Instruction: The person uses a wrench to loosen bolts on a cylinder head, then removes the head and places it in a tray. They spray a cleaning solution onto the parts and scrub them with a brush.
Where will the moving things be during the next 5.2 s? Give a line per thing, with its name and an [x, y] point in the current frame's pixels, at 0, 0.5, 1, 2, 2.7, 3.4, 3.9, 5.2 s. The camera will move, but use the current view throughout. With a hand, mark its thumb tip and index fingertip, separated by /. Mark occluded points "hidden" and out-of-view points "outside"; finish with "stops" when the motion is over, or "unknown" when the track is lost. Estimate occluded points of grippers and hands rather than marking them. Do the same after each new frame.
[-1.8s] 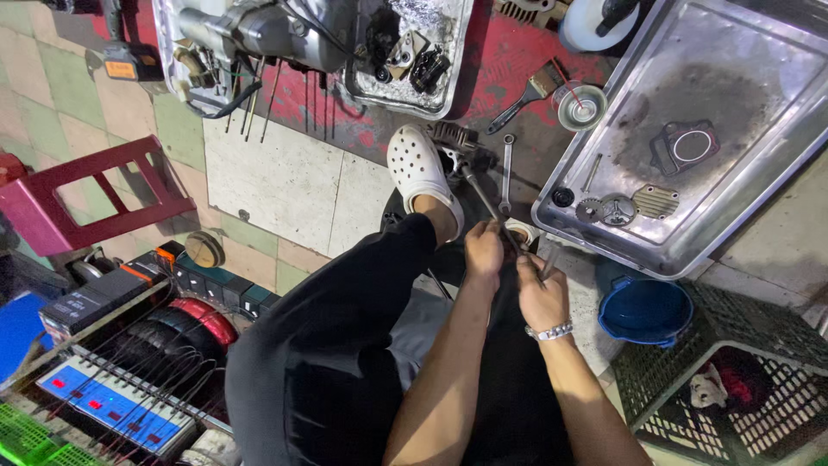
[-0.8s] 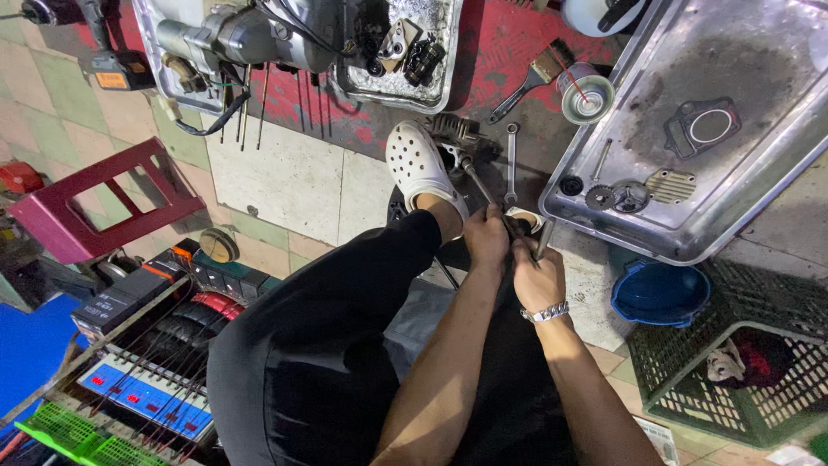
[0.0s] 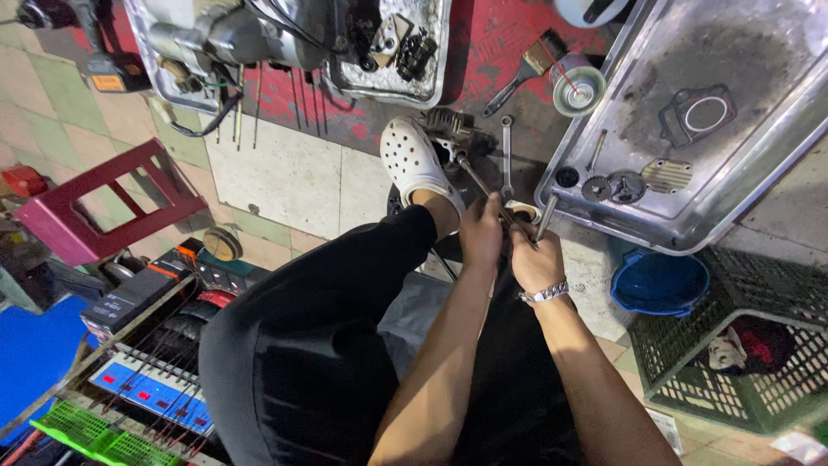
T-handle socket wrench: [489, 194] [475, 211] [476, 224] [452, 218] [445, 233] [447, 232] [462, 237] [469, 221]
left hand: [495, 195]/[501, 200] [531, 231]/[485, 218] [527, 262]/[487, 233] [473, 255]/[460, 254] [462, 260]/[450, 262] [482, 261]/[469, 261] [512, 268]/[489, 276] [513, 241]/[484, 236]
right hand: [515, 228]/[510, 229] [506, 219]/[495, 222] [532, 242]/[506, 219] [468, 245]/[463, 228] [444, 249]/[440, 234] [461, 248]/[458, 231] [483, 253]/[478, 238] [475, 243]/[470, 229]

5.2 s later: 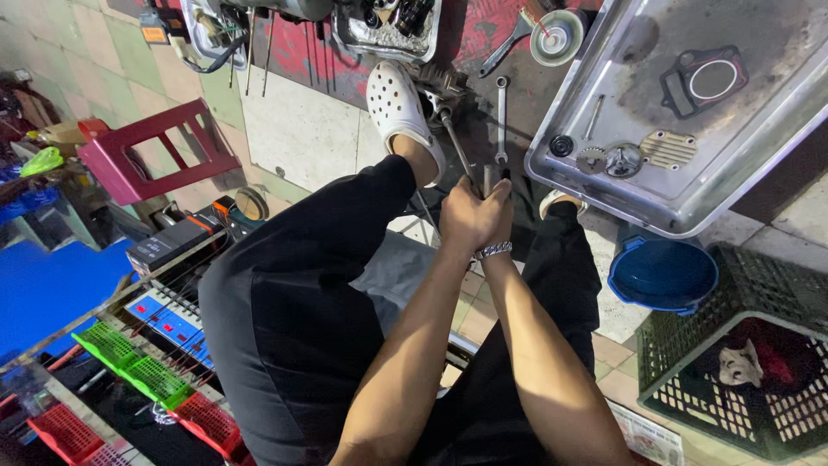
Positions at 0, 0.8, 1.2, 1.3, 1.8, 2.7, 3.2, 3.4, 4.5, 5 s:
left hand: [506, 184]/[480, 183] [503, 185]/[479, 188] [503, 182]/[478, 183] [502, 182]/[477, 183] [504, 184]/[482, 186] [502, 185]/[482, 188] [500, 186]/[482, 190] [500, 186]/[481, 186] [489, 190]/[479, 200] [482, 204]/[473, 200]

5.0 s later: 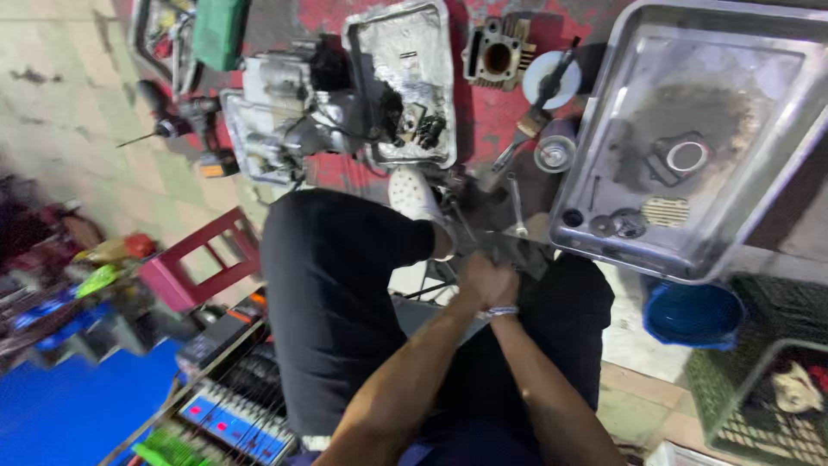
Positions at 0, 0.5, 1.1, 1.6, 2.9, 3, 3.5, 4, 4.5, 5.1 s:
T-handle socket wrench: [471, 238] [466, 249] [469, 252] [505, 260] [479, 234] [481, 236] [483, 238] [487, 235] [469, 228] [475, 228]
left hand: [496, 262]/[487, 260] [481, 272]/[475, 264] [519, 275]/[490, 260] [456, 267]/[445, 263] [471, 240]/[484, 243] [478, 244]/[491, 249] [467, 245]/[480, 247] [466, 251]/[477, 250] [478, 239]/[489, 238] [478, 237]/[490, 241]
right hand: [477, 261]/[478, 260] [462, 268]/[466, 267] [490, 266]/[488, 268] [519, 281]/[512, 283] [495, 258]/[488, 259] [493, 255]/[485, 255] [492, 249]/[482, 252] [490, 249]/[483, 254] [495, 248]/[489, 251] [486, 245]/[482, 243]

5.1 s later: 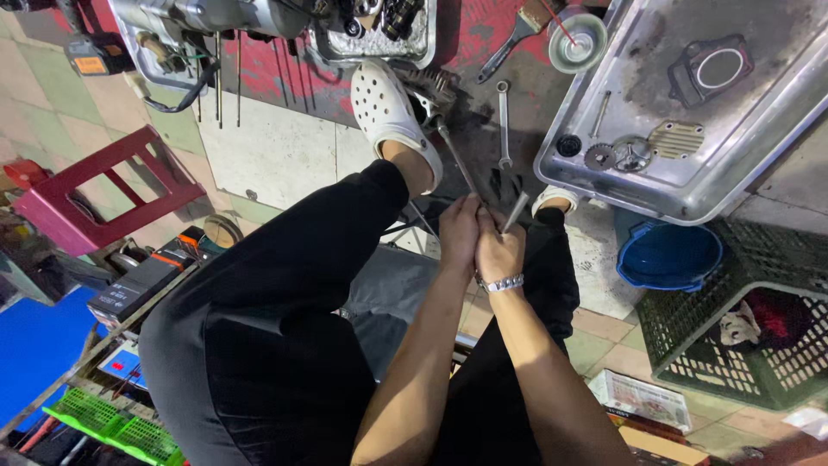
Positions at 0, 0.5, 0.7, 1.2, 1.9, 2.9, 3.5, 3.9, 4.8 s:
T-handle socket wrench: [471, 185] [469, 188] [468, 189] [467, 188] [467, 190] [467, 190] [468, 193] [472, 190] [467, 221]
left hand: [473, 197]/[486, 203] [469, 195]/[483, 200] [468, 197]/[483, 199] [466, 199]/[480, 205] [464, 200]/[479, 204] [465, 199]/[480, 204] [466, 201]/[485, 207] [514, 242]/[476, 213] [511, 272]/[480, 254]
right hand: [483, 210]/[477, 205] [478, 210]/[473, 205] [478, 209]/[472, 208] [476, 211]/[471, 208] [474, 212]/[467, 212] [476, 212]/[467, 211] [475, 214]/[470, 214] [485, 214]/[482, 210] [502, 232]/[467, 202]

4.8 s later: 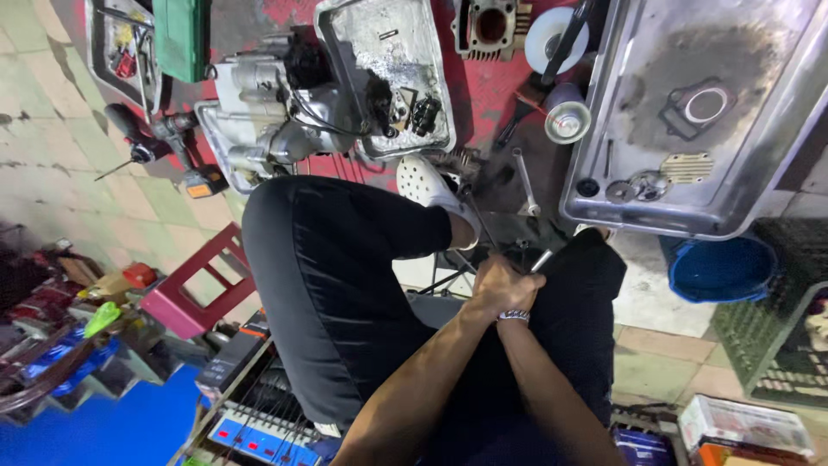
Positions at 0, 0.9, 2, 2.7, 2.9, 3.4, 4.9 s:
T-handle socket wrench: [492, 242] [485, 250] [493, 248] [484, 253] [484, 254] [521, 245] [508, 256]
left hand: [541, 278]/[510, 269] [536, 268]/[520, 266] [528, 271]/[498, 266] [525, 263]/[506, 272] [527, 270]/[508, 274] [555, 285]/[523, 260] [423, 199]/[434, 152]
right hand: [526, 245]/[490, 227] [510, 240]/[510, 240] [524, 242]/[509, 248] [539, 243]/[530, 235] [518, 245]/[519, 239] [530, 250]/[527, 257] [524, 283]/[521, 278]

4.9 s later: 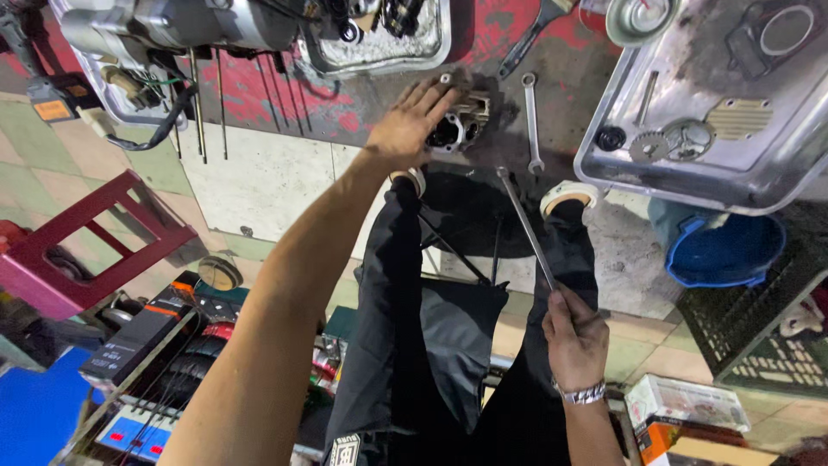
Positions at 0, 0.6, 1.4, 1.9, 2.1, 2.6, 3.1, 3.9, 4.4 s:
T-handle socket wrench: [537, 252] [537, 232] [535, 215] [532, 246] [527, 244] [523, 240] [530, 236] [560, 231] [546, 253]
left hand: [427, 154]/[454, 89] [510, 225]/[513, 215] [539, 230]/[545, 229] [549, 258]/[555, 254] [540, 261]/[548, 259] [532, 255]/[540, 255] [542, 255]/[547, 250] [652, 269]/[649, 249] [552, 299]/[544, 294]
right hand: [556, 294]/[548, 283] [553, 272]/[543, 262] [551, 241]/[542, 243] [545, 268]/[538, 265] [535, 272]/[529, 264] [532, 262]/[522, 263] [543, 257]/[531, 266] [525, 260]/[543, 230] [540, 280]/[545, 260]

